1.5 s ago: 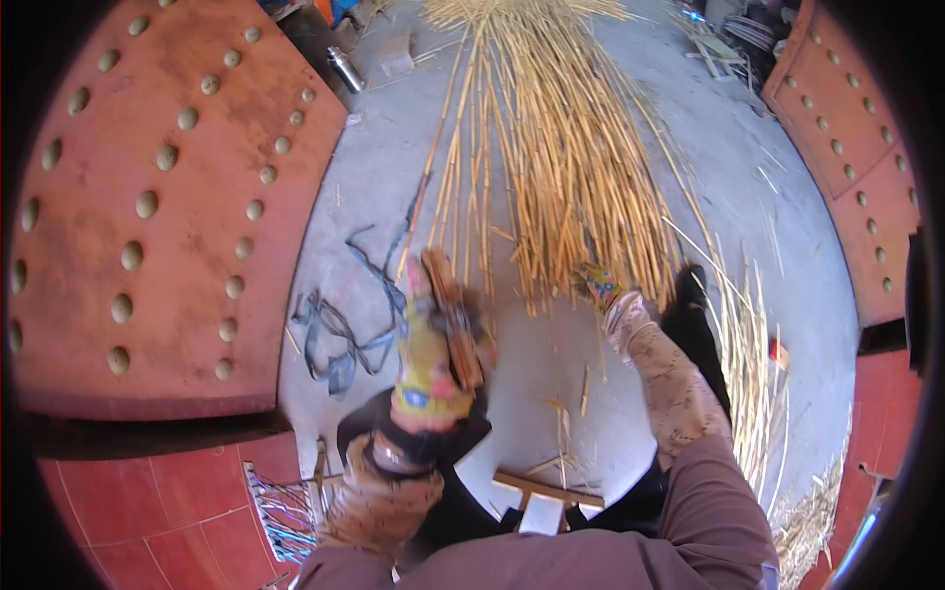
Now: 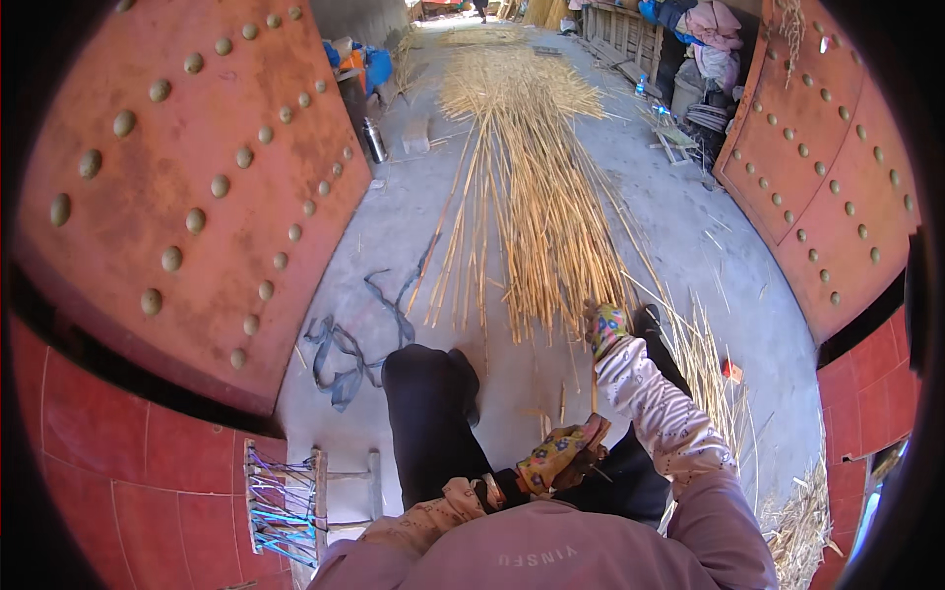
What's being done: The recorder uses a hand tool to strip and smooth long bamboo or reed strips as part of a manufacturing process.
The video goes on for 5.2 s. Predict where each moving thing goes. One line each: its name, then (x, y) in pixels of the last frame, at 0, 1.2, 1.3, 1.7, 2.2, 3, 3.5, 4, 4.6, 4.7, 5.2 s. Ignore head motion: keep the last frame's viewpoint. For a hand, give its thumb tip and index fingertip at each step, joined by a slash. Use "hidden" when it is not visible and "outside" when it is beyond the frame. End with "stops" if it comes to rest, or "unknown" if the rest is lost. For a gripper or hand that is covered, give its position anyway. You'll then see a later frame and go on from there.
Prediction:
wooden reed-splitting hand tool: (582, 450) (628, 317) (635, 339) (674, 344) (700, 379) hidden hidden (709, 288) (746, 347) (756, 366) (743, 395)
long thick yellow reed: (594, 376) (668, 413) (673, 425) (712, 400) (712, 411) outside outside (710, 358) (697, 278) (710, 261) (766, 269)
left hand: (588, 428)/(596, 442) (627, 276)/(643, 305) (636, 298)/(645, 326) (674, 307)/(683, 343) (710, 346)/(710, 333) (734, 334)/(737, 295) (744, 365)/(749, 328) (718, 268)/(721, 267) (758, 334)/(751, 336) (770, 346)/(761, 346) (758, 393)/(755, 387)
right hand: (590, 311)/(581, 312) (669, 530)/(666, 533) (674, 535)/(670, 538) (726, 531)/(734, 520) (703, 508)/(707, 498) (686, 493)/(681, 491) (654, 470)/(649, 471) (675, 483)/(672, 480) (669, 490)/(666, 485) (665, 489)/(665, 483) (680, 502)/(671, 490)

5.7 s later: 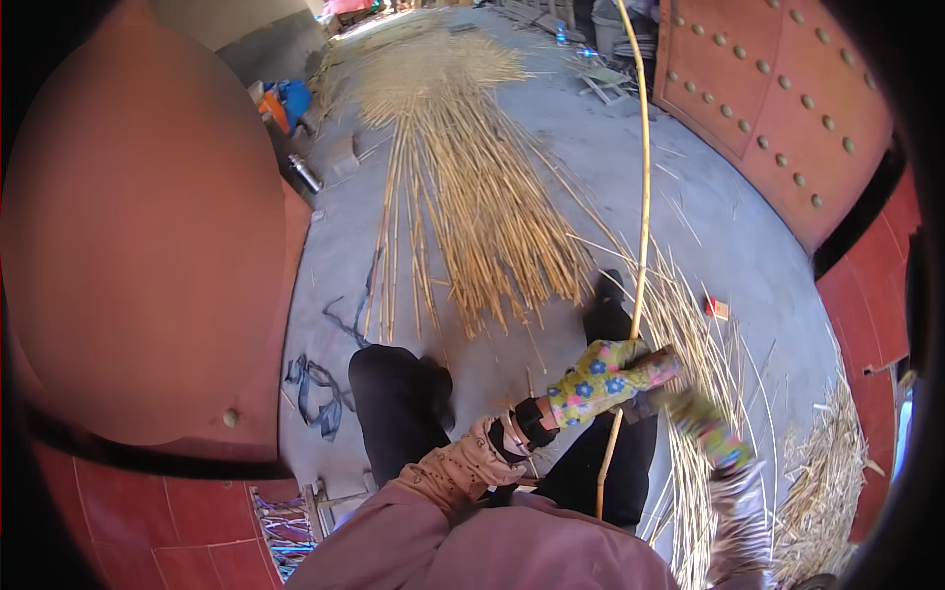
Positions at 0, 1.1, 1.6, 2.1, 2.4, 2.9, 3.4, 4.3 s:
wooden reed-splitting hand tool: (650, 376) (469, 426) (437, 474) (444, 442) (465, 448) (471, 423) (498, 466) (496, 321)
long thick yellow reed: (644, 243) (436, 277) (391, 288) (435, 280) (478, 293) (497, 292) (528, 295) (482, 246)
left hand: (656, 370)/(652, 370) (454, 390)/(480, 409) (417, 426)/(438, 440) (449, 429)/(464, 428) (455, 403)/(475, 431) (464, 372)/(483, 397) (492, 428)/(507, 445) (471, 278)/(491, 303)
right hand: (700, 400)/(697, 366) (482, 293)/(470, 309) (405, 291)/(404, 316) (461, 299)/(444, 328) (485, 199)/(473, 214) (513, 205)/(502, 224) (544, 176)/(527, 191) (564, 291)/(567, 276)

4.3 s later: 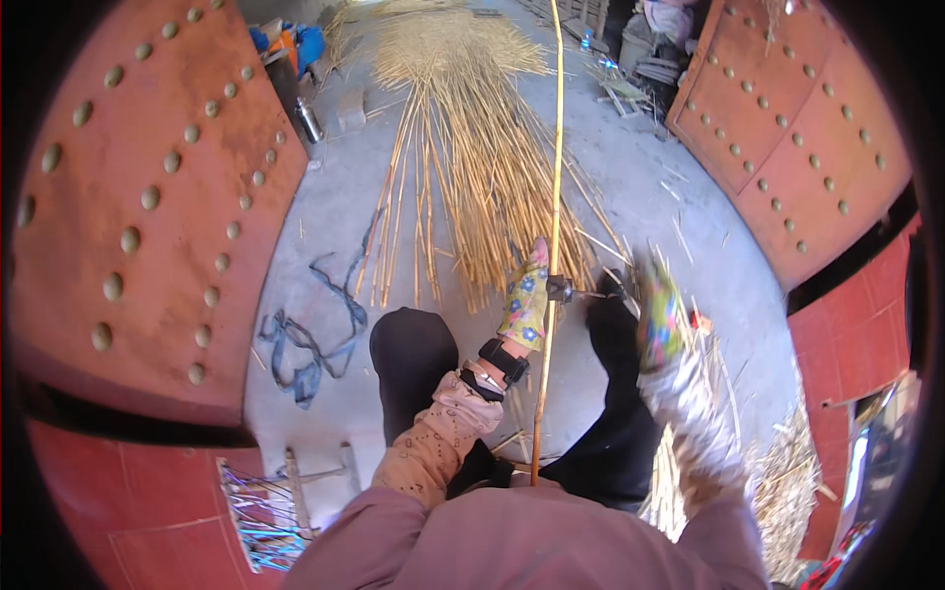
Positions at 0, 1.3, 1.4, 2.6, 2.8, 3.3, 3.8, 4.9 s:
wooden reed-splitting hand tool: (557, 289) (621, 266) (537, 221) (553, 290) (528, 280) (539, 286) (581, 302) (460, 219)
long thick yellow reed: (557, 214) (594, 193) (518, 196) (537, 254) (538, 299) (562, 330) (606, 362) hidden
left hand: (540, 243)/(554, 271) (596, 235)/(616, 259) (537, 234)/(556, 238) (526, 270)/(547, 277) (504, 260)/(527, 265) (519, 266)/(538, 276) (564, 281)/(582, 300) (424, 202)/(449, 213)
right hand: (621, 272)/(617, 260) (625, 324)/(621, 328) (631, 408)/(625, 416) (610, 414)/(601, 422) (646, 499)/(637, 511) (631, 480)/(625, 484) (632, 434)/(622, 445) (704, 359)/(711, 337)

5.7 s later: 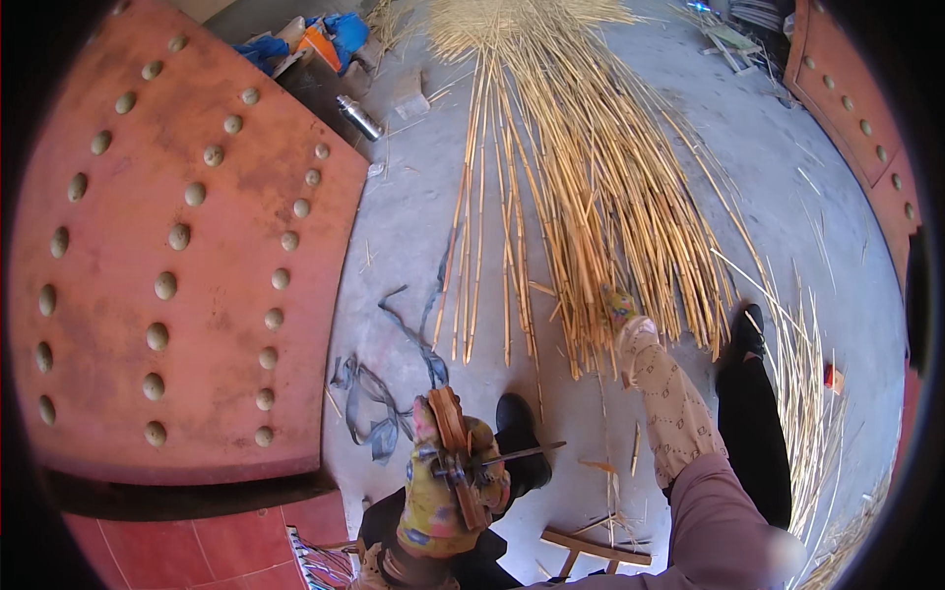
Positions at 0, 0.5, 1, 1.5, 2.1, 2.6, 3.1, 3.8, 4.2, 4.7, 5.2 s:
wooden reed-splitting hand tool: (459, 460) (504, 457) (609, 554) outside outside (631, 577) outside (618, 578) (639, 556) (717, 478) (693, 460)
long thin pale reed: (598, 221) (615, 219) (630, 340) (692, 399) hidden hidden (847, 467) (803, 368) (812, 280) (721, 265) (661, 401)
left hand: (418, 417)/(471, 429) (460, 408)/(510, 435) (612, 527)/(632, 545) (630, 587)/(648, 588) (656, 580)/outside (640, 558)/(647, 568) outside (636, 555)/(650, 564) (644, 521)/(653, 530) (711, 438)/(722, 449) (666, 429)/(705, 442)
right hand: (617, 328)/(618, 326) (642, 349)/(634, 340) (633, 487)/(622, 471) (697, 513)/(688, 496) unknown

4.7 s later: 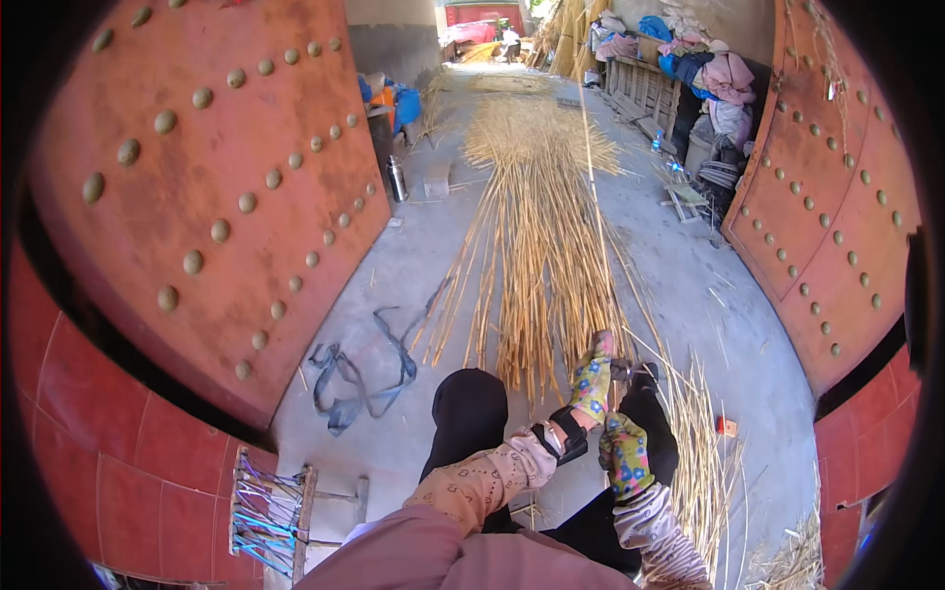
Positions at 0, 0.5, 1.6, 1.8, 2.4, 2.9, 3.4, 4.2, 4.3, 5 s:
wooden reed-splitting hand tool: (617, 370) (600, 352) (540, 337) (592, 399) (502, 299) (538, 325) (514, 326) (495, 323) (490, 321) (508, 328)
long thin pale reed: (602, 251) (581, 307) (553, 371) (598, 428) (699, 553) hidden hidden hidden hidden hidden
long slender yellow reed: hidden hidden hidden hidden hidden hidden (577, 399) (647, 217) (657, 215) (555, 297)
left hand: (608, 337)/(616, 352) (584, 324)/(606, 344) (518, 316)/(538, 333) (571, 371)/(587, 387) (483, 277)/(503, 289) (538, 324)/(538, 301) (508, 299)/(525, 321) (475, 293)/(498, 320) (467, 289)/(492, 313) (490, 293)/(511, 316)
right hand: (615, 419)/(603, 432) (645, 516)/(634, 510) (653, 566)/(640, 566) (616, 476)/(602, 474) outside (624, 390)/(632, 380) (584, 437)/(587, 434) (619, 423)/(608, 422) (622, 427)/(612, 426) (564, 431)/(555, 424)

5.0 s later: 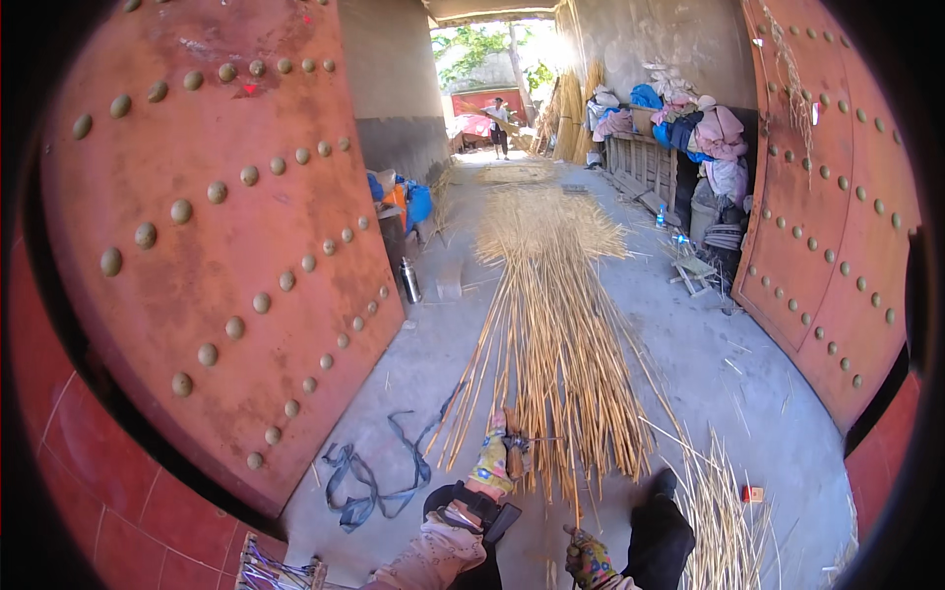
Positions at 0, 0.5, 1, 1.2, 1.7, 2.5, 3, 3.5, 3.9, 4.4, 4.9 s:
wooden reed-splitting hand tool: (515, 445) (526, 478) (543, 557) (542, 560) (561, 550) (591, 460) (596, 471) (567, 466) (530, 429) (572, 466) (590, 487)
long slender yellow reed: (565, 406) (631, 373) (638, 367) (634, 379) (644, 355) (559, 333) (545, 353) (532, 400) (525, 437) (575, 489) (600, 531)
left hand: (497, 412)/(519, 433) (514, 442)/(535, 465) (550, 519)/(557, 554) (544, 520)/(557, 554) (564, 528)/(573, 532) (565, 423)/(584, 448) (573, 443)/(592, 464) (542, 441)/(563, 461) (517, 418)/(543, 430) (545, 443)/(568, 460) (564, 473)/(585, 482)
right hand: (579, 534)/(569, 528) (618, 500)/(614, 514) (636, 377)/(620, 388) (629, 395)/(613, 405) (632, 380)/(613, 383) (600, 523)/(592, 533) (620, 540)/(607, 548) outside outside outside/(607, 587) outside

